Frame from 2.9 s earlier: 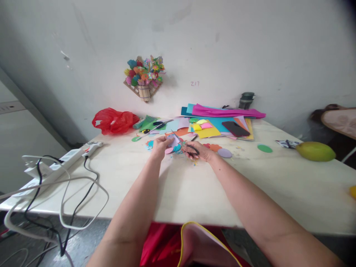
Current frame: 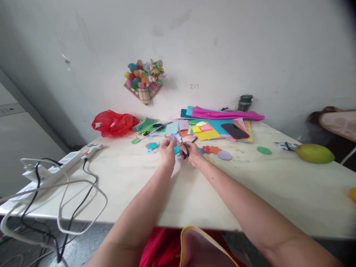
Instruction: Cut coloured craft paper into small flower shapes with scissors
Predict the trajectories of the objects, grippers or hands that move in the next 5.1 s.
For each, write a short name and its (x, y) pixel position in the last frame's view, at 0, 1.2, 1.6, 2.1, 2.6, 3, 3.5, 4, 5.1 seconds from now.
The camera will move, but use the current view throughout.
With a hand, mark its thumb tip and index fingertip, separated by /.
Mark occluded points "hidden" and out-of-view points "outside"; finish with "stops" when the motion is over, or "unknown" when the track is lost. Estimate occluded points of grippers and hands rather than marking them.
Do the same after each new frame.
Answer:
black-handled scissors: (182, 143) (183, 145) (183, 145) (184, 146) (188, 147) stops
right hand: (175, 143)/(180, 147) (177, 146)/(181, 151) (178, 147)/(181, 150) (177, 147)/(181, 149) (183, 149)/(187, 153) (185, 151)/(187, 155) stops

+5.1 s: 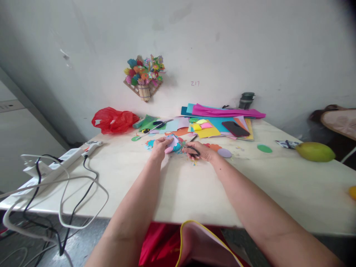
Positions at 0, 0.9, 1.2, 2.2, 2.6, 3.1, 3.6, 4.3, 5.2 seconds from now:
black-handled scissors: (188, 147) (188, 146) (188, 146) (183, 142) (184, 141) (190, 137) (188, 139) (192, 137) (198, 150)
lavender paper flower: (173, 140) (173, 140) (173, 140) (173, 138) (174, 138) (181, 148) (181, 150) (181, 142) (172, 142)
left hand: (174, 139)/(169, 142) (174, 138)/(169, 141) (174, 138)/(170, 140) (174, 135)/(171, 141) (175, 134)/(171, 142) (183, 145)/(177, 148) (184, 149)/(179, 151) (185, 143)/(182, 144) (174, 143)/(170, 144)
right hand: (182, 151)/(186, 153) (182, 150)/(187, 152) (181, 149)/(186, 152) (178, 144)/(183, 148) (179, 141)/(183, 147) (183, 143)/(186, 140) (182, 148)/(184, 142) (183, 140)/(189, 136) (197, 157)/(197, 157)

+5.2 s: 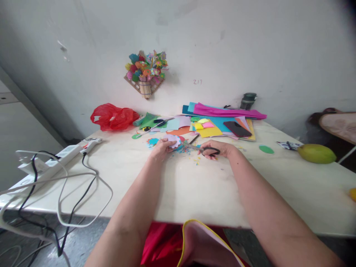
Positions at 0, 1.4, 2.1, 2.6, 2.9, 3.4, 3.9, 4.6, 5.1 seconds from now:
black-handled scissors: (201, 149) (196, 152) (196, 152) (195, 152) (195, 152) (195, 152) (194, 154) (193, 153) (197, 151)
right hand: (200, 157)/(200, 156) (195, 162)/(195, 160) (193, 160)/(194, 159) (193, 160)/(194, 159) (193, 160)/(194, 159) (193, 161)/(195, 161) (191, 162)/(194, 162) (190, 162)/(192, 160) (192, 158)/(198, 158)

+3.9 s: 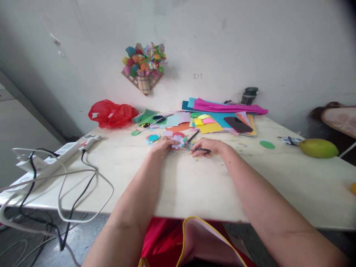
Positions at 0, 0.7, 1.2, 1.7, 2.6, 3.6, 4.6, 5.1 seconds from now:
black-handled scissors: (194, 150) (193, 149) (197, 148) (190, 141) stops
lavender paper flower: (177, 141) (176, 139) (170, 134) (171, 133) (174, 134) stops
left hand: (180, 143)/(177, 142) (179, 141)/(176, 141) (173, 134)/(171, 133) (174, 132)/(171, 132) (176, 133)/(174, 131) stops
right hand: (191, 159)/(194, 158) (189, 158)/(191, 157) (192, 154)/(197, 155) (186, 147)/(191, 149) (181, 145)/(187, 147) (181, 144)/(188, 146) (181, 145)/(187, 147) (181, 147)/(188, 147)

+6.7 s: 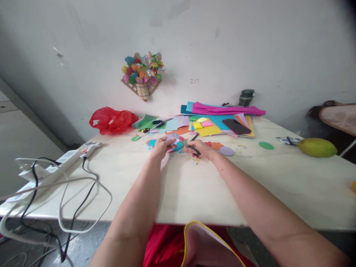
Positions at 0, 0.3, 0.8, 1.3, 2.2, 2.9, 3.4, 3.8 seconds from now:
lavender paper flower: (172, 139) (172, 139) (173, 138) (174, 139) (176, 138) (177, 142) stops

